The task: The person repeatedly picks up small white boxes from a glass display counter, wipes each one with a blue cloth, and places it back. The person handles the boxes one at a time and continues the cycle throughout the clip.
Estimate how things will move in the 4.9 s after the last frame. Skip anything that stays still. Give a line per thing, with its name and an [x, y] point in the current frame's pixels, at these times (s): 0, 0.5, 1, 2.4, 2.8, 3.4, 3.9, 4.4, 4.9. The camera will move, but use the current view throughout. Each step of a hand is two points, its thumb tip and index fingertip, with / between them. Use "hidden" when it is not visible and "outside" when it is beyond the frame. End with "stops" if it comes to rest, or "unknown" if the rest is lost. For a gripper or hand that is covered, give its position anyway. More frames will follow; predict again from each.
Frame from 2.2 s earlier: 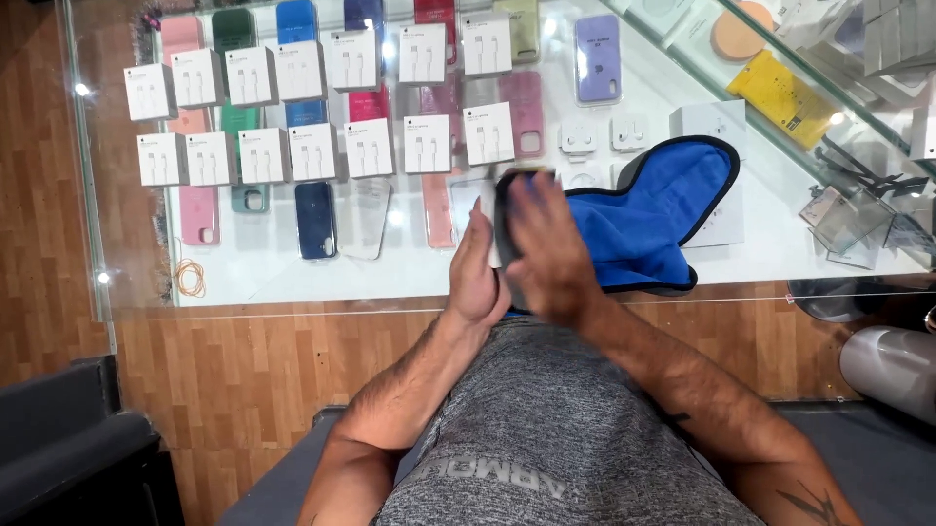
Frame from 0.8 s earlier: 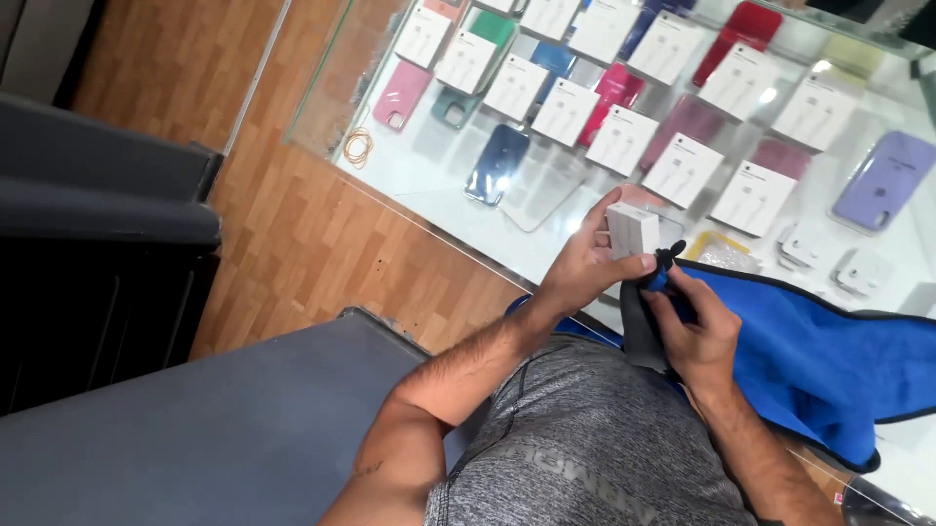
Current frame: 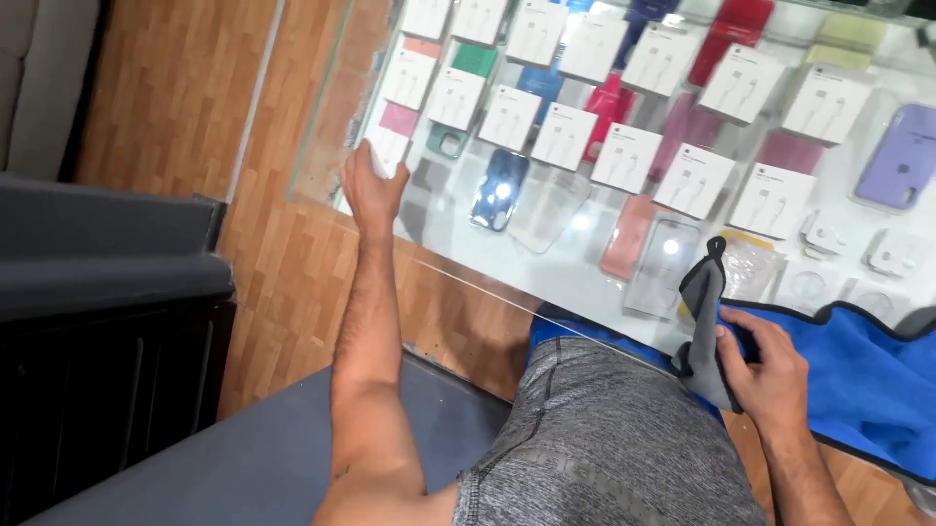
blue and gray cloth: [834, 373] [911, 400] [913, 404] [901, 385] outside outside outside [875, 397] outside
small white cable box: hidden outside outside [897, 341] [858, 361] [898, 404] [803, 406] [731, 408] [805, 381]
left hand: [398, 167]/[364, 142] [449, 178]/[431, 167] [769, 322]/[772, 315] [728, 331]/[720, 276] [717, 320]/[744, 292] [761, 329]/[788, 308] [736, 283]/[771, 277] [705, 304]/[741, 283] [720, 337]/[733, 278]
right hand: [718, 331]/[721, 314] [921, 359]/[910, 353] outside [726, 293]/[740, 285] [828, 336]/[832, 320] [857, 361]/[855, 353] [746, 378]/[737, 359] [760, 332]/[762, 320] [888, 322]/[891, 303]

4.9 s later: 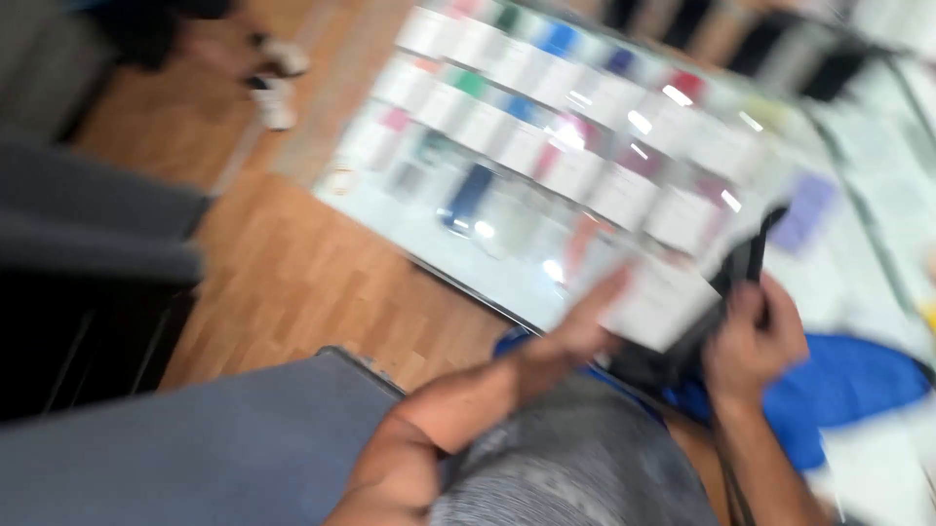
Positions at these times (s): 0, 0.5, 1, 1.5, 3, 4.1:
blue and gray cloth: [812, 380] [811, 363] [811, 373] [793, 373] [763, 367] [769, 384]
small white cable box: [661, 302] [692, 262] [726, 292] [707, 292] [422, 154] [434, 158]
left hand: [624, 304]/[643, 263] [653, 238]/[687, 214] [732, 346]/[720, 260] [669, 305]/[674, 253] [456, 162]/[429, 144] [687, 340]/[689, 323]
right hand: [748, 295]/[751, 281] [674, 332]/[655, 320] [732, 324]/[717, 304] [711, 328]/[746, 308] [665, 341]/[686, 317] outside

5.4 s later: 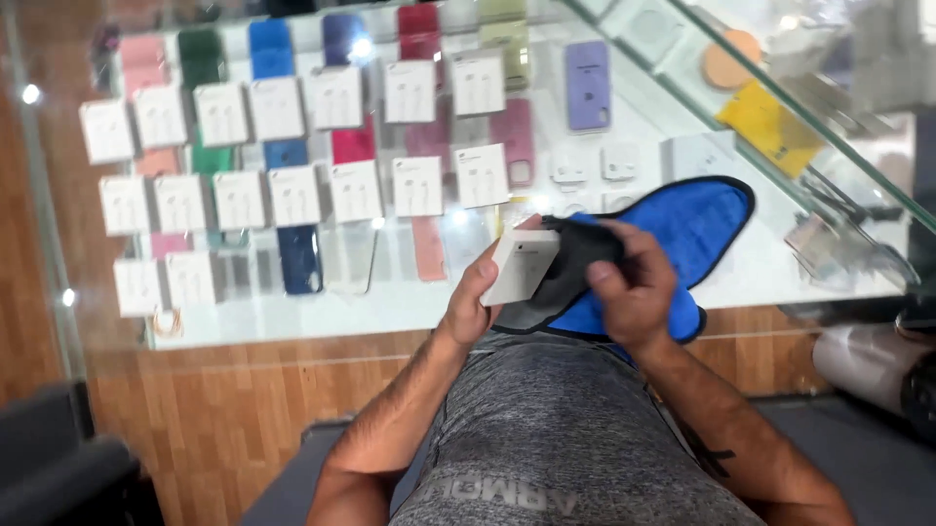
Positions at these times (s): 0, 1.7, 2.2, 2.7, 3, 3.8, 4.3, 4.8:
blue and gray cloth: [651, 256] [771, 299] [625, 276] [707, 283] [765, 306] [751, 298] [714, 293] [717, 298]
small white cable box: [521, 266] hidden hidden [538, 260] [561, 300] [569, 307] [564, 298] hidden
right hand: [601, 262]/[613, 257] [668, 295]/[683, 270] [746, 262]/[729, 241] [699, 278]/[674, 275] [663, 326]/[655, 302] [637, 327]/[625, 301] [652, 284]/[640, 287] [591, 326]/[585, 297]

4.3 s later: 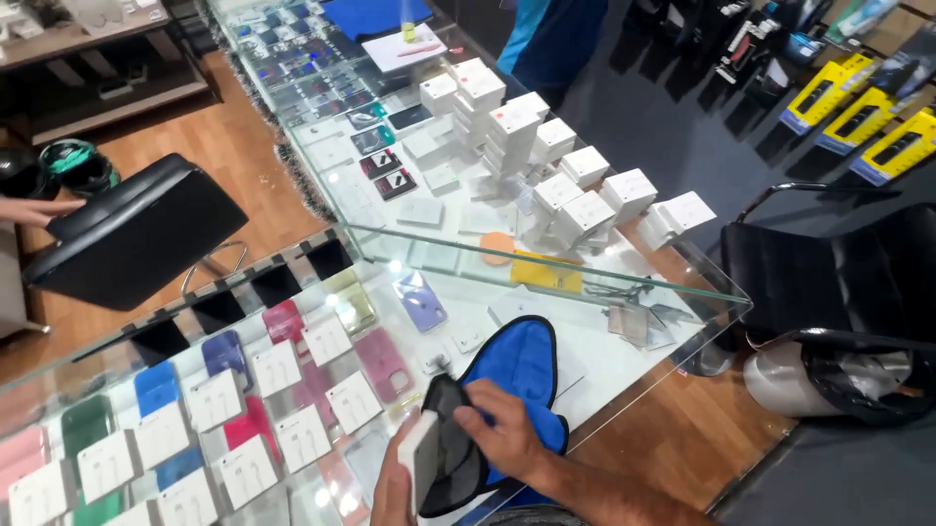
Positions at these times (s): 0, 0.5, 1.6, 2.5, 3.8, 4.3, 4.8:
blue and gray cloth: [505, 394] [498, 397] [491, 400] [498, 384] [435, 482] [453, 468] [466, 457]
small white cable box: [418, 456] hidden [388, 408] [409, 401] [386, 422] [424, 417] [451, 413]
left hand: [398, 461]/[419, 413] [413, 432]/[403, 393] [372, 429]/[393, 388] [430, 438]/[354, 401] [326, 492]/[314, 454] outside outside
right hand: [460, 411]/[464, 417] [429, 464]/[420, 445] [417, 463]/[396, 436] [437, 393]/[422, 388] [416, 422]/[403, 407] unknown

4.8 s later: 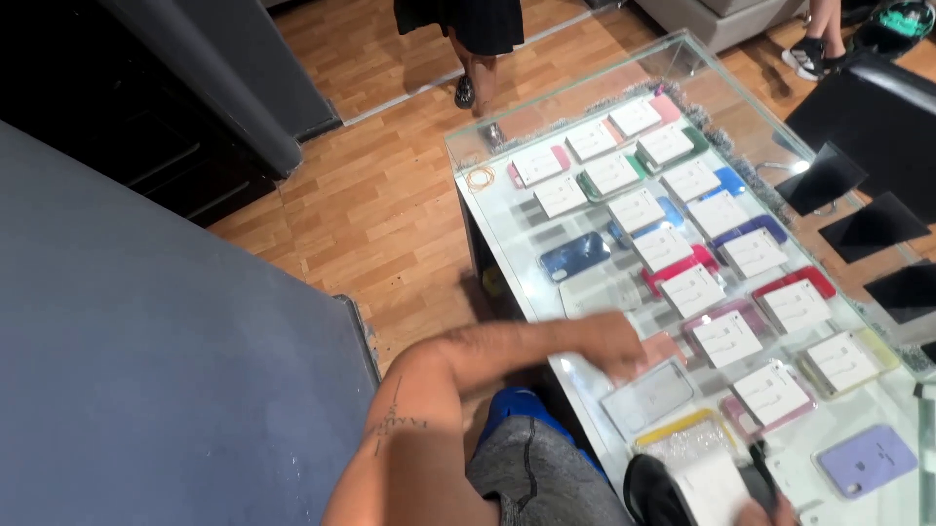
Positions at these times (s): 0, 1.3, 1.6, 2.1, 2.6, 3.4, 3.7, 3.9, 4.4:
blue and gray cloth: [658, 494] outside outside outside outside outside outside outside outside
small white cable box: [712, 487] [653, 344] [588, 243] [587, 236] stops
left hand: [637, 370]/[615, 365] [652, 370]/[639, 327] [591, 265]/[574, 226] [589, 256]/[572, 219] [595, 258]/[572, 218] [587, 259]/[570, 225] stops
right hand: [742, 491]/[754, 477] [668, 423]/[667, 408] [654, 452]/[663, 440] [656, 462]/[667, 453] stops

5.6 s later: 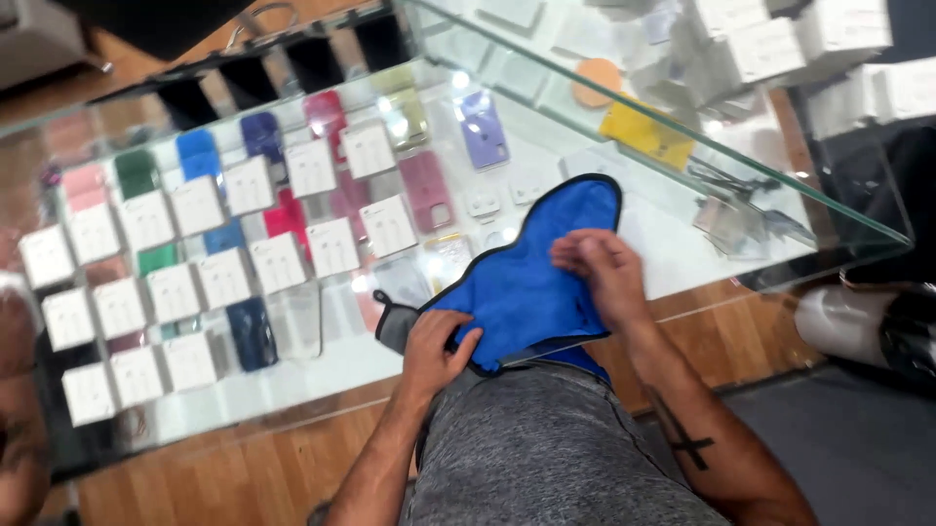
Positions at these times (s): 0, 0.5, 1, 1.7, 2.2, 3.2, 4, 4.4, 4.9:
blue and gray cloth: [519, 285] [524, 283] [533, 291] [538, 273] [538, 273] [491, 309] [494, 295] [492, 307] [520, 317]
small white cable box: hidden hidden hidden [441, 290] [388, 315] [318, 350] [408, 320] [412, 311] hidden
small white cable box: [763, 51] [767, 50] [634, 148] [469, 268] [481, 227] [493, 188] stops
left hand: [481, 329]/[474, 317] [473, 315]/[470, 312] [454, 315]/[453, 308] [455, 321]/[384, 288] [414, 338]/[360, 294] [300, 372]/[296, 332] [395, 350]/[392, 292] [403, 332]/[401, 287] [436, 353]/[431, 305]
right hand: [584, 240]/[570, 233] [743, 89]/[790, 49] [713, 126]/[720, 136] [495, 275]/[470, 263] [490, 242]/[498, 214] [411, 351]/[421, 331] [455, 325]/[468, 324] [454, 350]/[446, 345] [434, 371]/[422, 345]

